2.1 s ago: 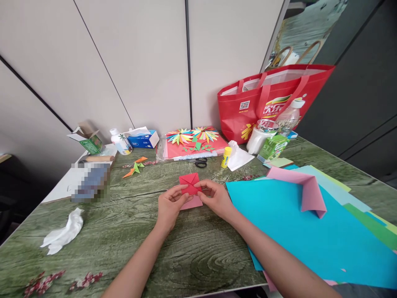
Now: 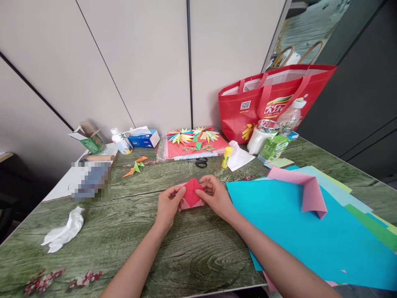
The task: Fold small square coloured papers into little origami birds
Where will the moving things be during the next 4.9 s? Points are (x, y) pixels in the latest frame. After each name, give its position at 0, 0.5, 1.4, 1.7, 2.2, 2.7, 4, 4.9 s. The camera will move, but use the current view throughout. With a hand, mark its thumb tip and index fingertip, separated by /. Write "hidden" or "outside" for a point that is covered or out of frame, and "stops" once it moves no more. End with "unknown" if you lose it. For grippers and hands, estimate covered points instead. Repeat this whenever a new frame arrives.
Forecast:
left hand: (187, 188)/(187, 193) (194, 195)/(195, 193) (192, 193)/(196, 192) (189, 191)/(192, 191) (189, 191)/(195, 190) (185, 188)/(189, 185) (192, 195)/(189, 186) (188, 193)/(187, 188)
right hand: (197, 191)/(198, 184) (199, 192)/(196, 183) (197, 192)/(196, 183) (197, 192)/(200, 179) (198, 191)/(195, 188) (197, 198)/(186, 194) (196, 196)/(190, 190) (194, 196)/(193, 189)

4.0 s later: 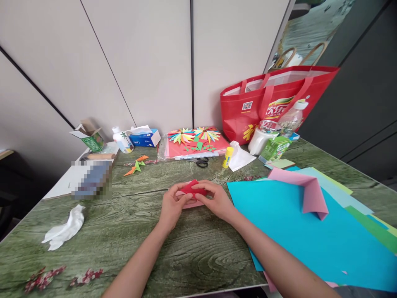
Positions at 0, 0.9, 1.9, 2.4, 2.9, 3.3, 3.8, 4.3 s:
left hand: (193, 194)/(190, 186) (189, 193)/(188, 187) (189, 192)/(189, 187) (190, 193)/(188, 186) (191, 194)/(189, 187) (194, 197)/(192, 193) (196, 197)/(193, 197) (196, 197)/(193, 197)

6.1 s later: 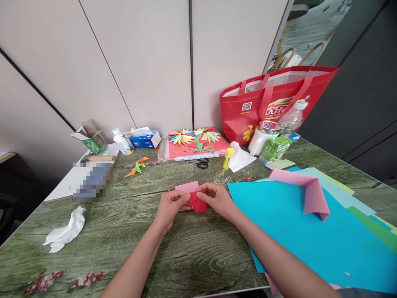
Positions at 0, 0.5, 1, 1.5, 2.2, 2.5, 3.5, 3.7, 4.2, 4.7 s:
red origami paper: (198, 202) (196, 200) (193, 199) (192, 197) (190, 198) (189, 197) (194, 205) (195, 205) (195, 201) (195, 198)
left hand: (192, 195)/(193, 198) (194, 193)/(198, 197) (198, 197)/(197, 204) (195, 194)/(198, 196) (194, 193)/(196, 197) (198, 198)/(196, 201) (203, 204)/(204, 209) (203, 205)/(204, 209) (199, 197)/(202, 204) (198, 198)/(201, 199)

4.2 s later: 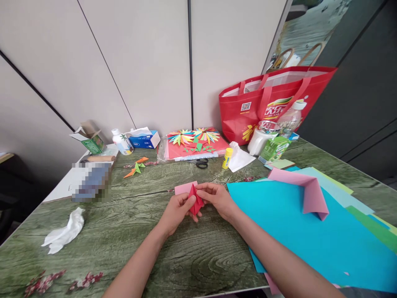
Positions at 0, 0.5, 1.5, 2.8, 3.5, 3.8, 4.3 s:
red origami paper: (195, 201) (194, 199) (191, 199) (195, 204) (198, 208) stops
left hand: (198, 198)/(202, 204) (198, 198)/(201, 199) (198, 197)/(199, 202) (203, 205)/(203, 212) (203, 205)/(206, 210) (206, 208)/(208, 211) (206, 207)/(207, 211)
right hand: (198, 192)/(196, 189) (197, 194)/(196, 192) (197, 200)/(195, 194) (198, 195)/(195, 194) (197, 192)/(197, 194) (197, 193)/(200, 197) (197, 194)/(197, 196)

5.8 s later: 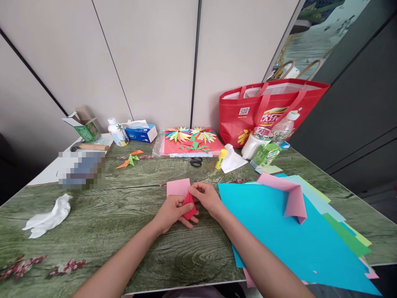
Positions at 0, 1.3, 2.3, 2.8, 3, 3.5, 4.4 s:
red origami paper: (189, 206) (183, 196) (182, 194) (183, 201) (182, 200) (181, 201) (185, 201)
left hand: (196, 205)/(196, 210) (185, 193)/(183, 198) (184, 192)/(184, 197) (182, 190)/(178, 198) (183, 191)/(179, 196) (185, 194)/(181, 198) (184, 192)/(183, 197)
right hand: (188, 189)/(190, 194) (186, 193)/(187, 193) (184, 198)/(186, 193) (182, 204)/(185, 197) (182, 203)/(188, 201) (181, 205)/(184, 199) (182, 200)/(186, 199)

